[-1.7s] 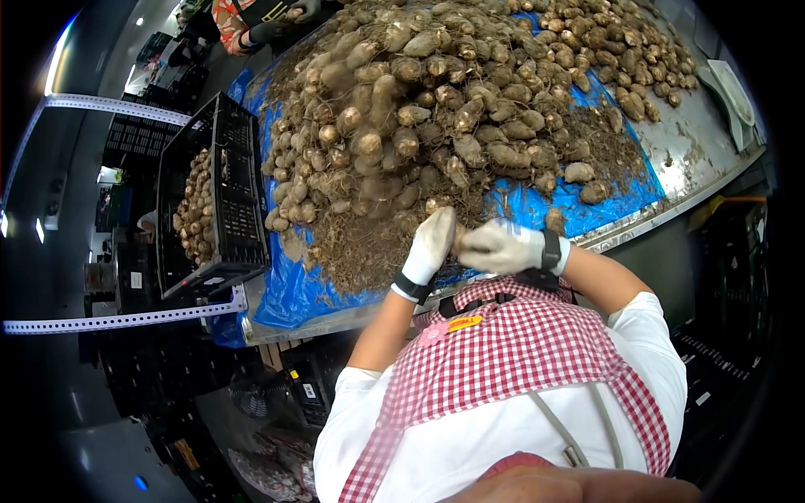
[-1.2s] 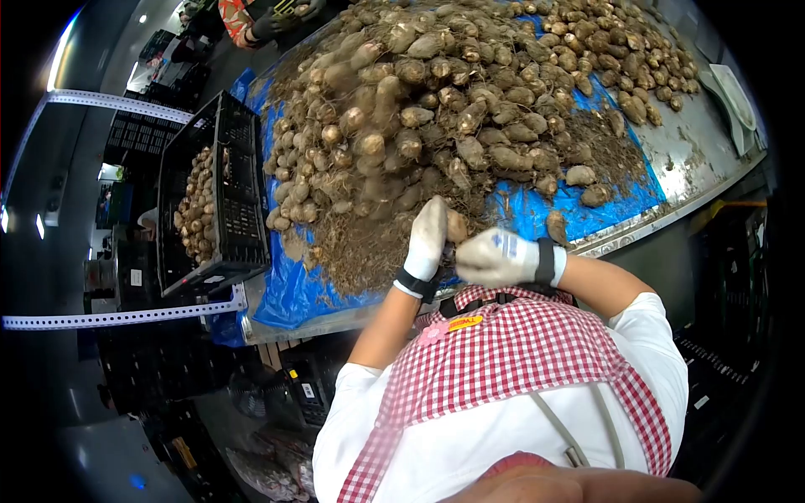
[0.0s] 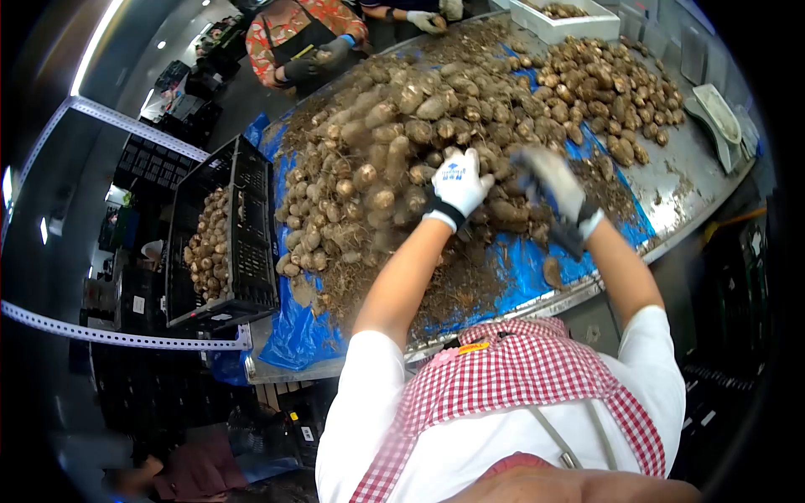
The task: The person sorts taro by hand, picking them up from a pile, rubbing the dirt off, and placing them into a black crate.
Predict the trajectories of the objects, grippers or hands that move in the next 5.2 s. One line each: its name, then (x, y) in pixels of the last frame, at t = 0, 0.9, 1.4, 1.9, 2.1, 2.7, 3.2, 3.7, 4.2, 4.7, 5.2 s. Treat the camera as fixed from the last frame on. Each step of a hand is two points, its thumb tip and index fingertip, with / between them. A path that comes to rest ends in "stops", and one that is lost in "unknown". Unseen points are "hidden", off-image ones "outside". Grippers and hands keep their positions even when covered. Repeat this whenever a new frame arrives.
elongated taro with pale tip: hidden (452, 250) (446, 239) (456, 273) (460, 276) (463, 267) (465, 264) (452, 262) (447, 256) (446, 250) (460, 244)
left hand: (491, 179)/(471, 164) (458, 266)/(454, 262) (449, 250)/(439, 237) (468, 285)/(461, 257) (465, 283)/(454, 262) (467, 285)/(453, 253) (468, 281)/(452, 257) (441, 273)/(463, 267) (431, 260)/(460, 275) (428, 256)/(455, 273) (445, 261)/(470, 280)
right hand: (532, 154)/(521, 157) (452, 237)/(454, 247) (455, 221)/(446, 224) (458, 276)/(464, 261) (458, 268)/(472, 262) (465, 267)/(476, 272) (465, 264)/(482, 262) (479, 256)/(481, 255) (466, 264)/(478, 264) (454, 266)/(463, 264) (466, 248)/(452, 253)

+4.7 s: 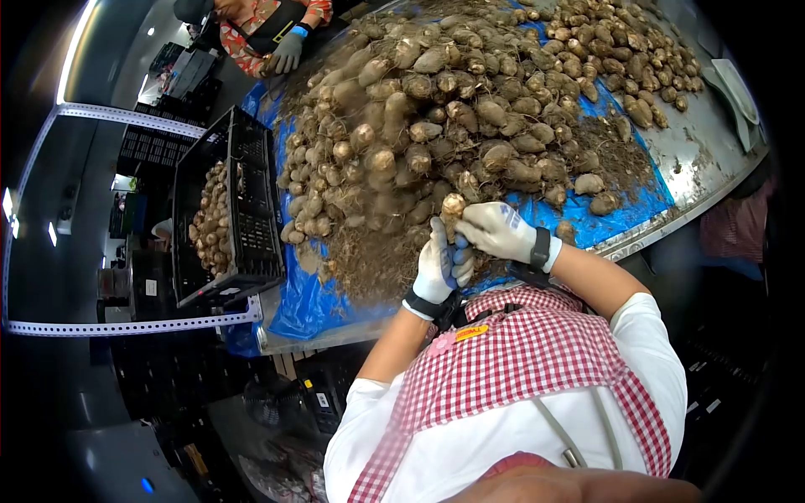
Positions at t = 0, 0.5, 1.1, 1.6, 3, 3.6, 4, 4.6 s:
elongated taro with pale tip: (452, 214) (465, 208) (470, 223) (458, 225) (459, 228) (467, 227) (496, 225) hidden
left hand: (431, 220)/(462, 238) (450, 226)/(477, 247) (460, 203)/(472, 207) (444, 207)/(443, 211) (437, 215)/(464, 226) (446, 216)/(472, 229) (469, 207)/(486, 225) (481, 147)/(490, 154)
right hand: (460, 231)/(470, 228) (471, 212)/(457, 217) (476, 238)/(483, 242) (468, 228)/(462, 235) (471, 217)/(461, 199) (476, 213)/(484, 215) (504, 223)/(498, 207) (532, 159)/(527, 146)

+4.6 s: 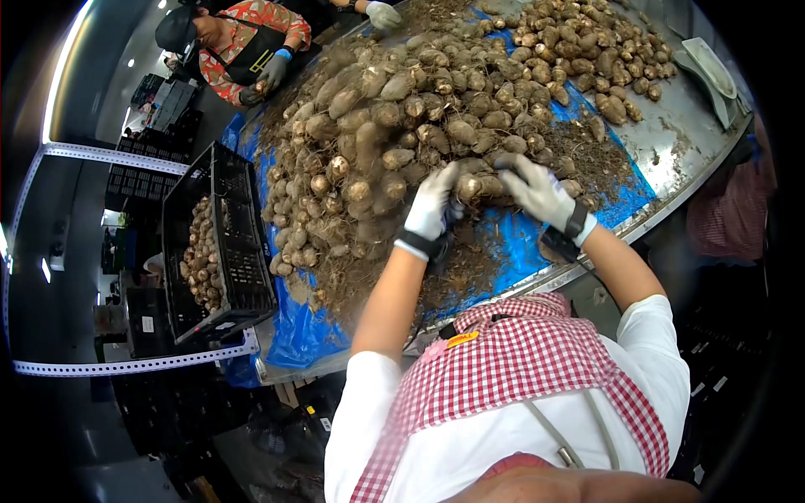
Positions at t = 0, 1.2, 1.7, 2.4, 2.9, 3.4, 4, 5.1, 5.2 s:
plump taro with pale tip: (478, 187) hidden (431, 247) (440, 248) (438, 235) (439, 230) (438, 238) (437, 246) (424, 249)
left hand: (453, 169)/(463, 174) (418, 221)/(433, 229) (422, 232)/(434, 246) (418, 244)/(430, 229) (421, 236)/(430, 218) (423, 239)/(438, 220) (420, 240)/(437, 224) (414, 245)/(446, 225) (399, 240)/(443, 225)
right hand: (503, 176)/(498, 163) (434, 228)/(441, 227) (440, 233)/(429, 217) (443, 286)/(451, 278) (444, 254)/(454, 245) (444, 257)/(459, 241) (444, 255)/(451, 251) (449, 268)/(459, 265) (458, 278)/(469, 274)

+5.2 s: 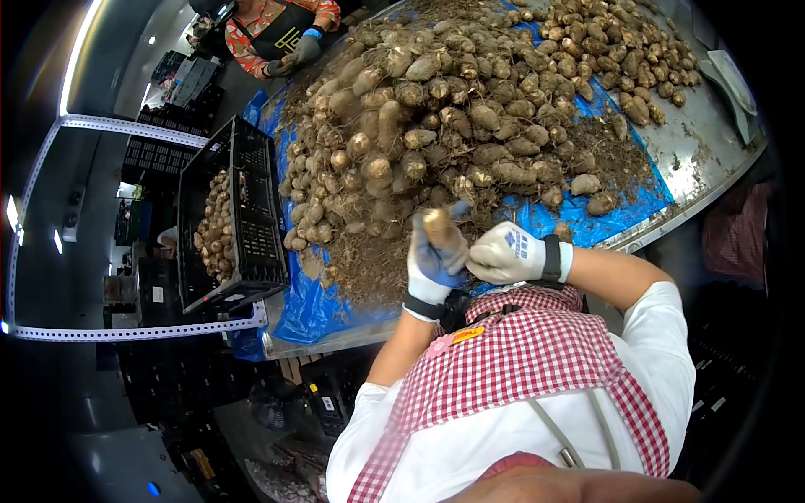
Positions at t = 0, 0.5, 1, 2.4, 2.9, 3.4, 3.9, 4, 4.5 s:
plump taro with pale tip: (440, 229) (450, 230) (444, 233) (449, 221) (457, 230) (455, 227) (458, 226) (465, 228) (470, 225)
left hand: (416, 217)/(461, 206) (426, 219)/(460, 207) (426, 208)/(462, 197) (427, 211)/(451, 206) (454, 232)/(458, 204) (438, 220)/(449, 200) (444, 212)/(448, 214) (445, 213)/(454, 216) (448, 221)/(457, 218)
right hand: (472, 261)/(484, 258) (460, 247)/(471, 243) (464, 249)/(476, 228) (473, 268)/(483, 259) (472, 242)/(487, 247) (487, 242)/(497, 226) (478, 231)/(495, 218) (474, 236)/(489, 227) (475, 232)/(488, 230)

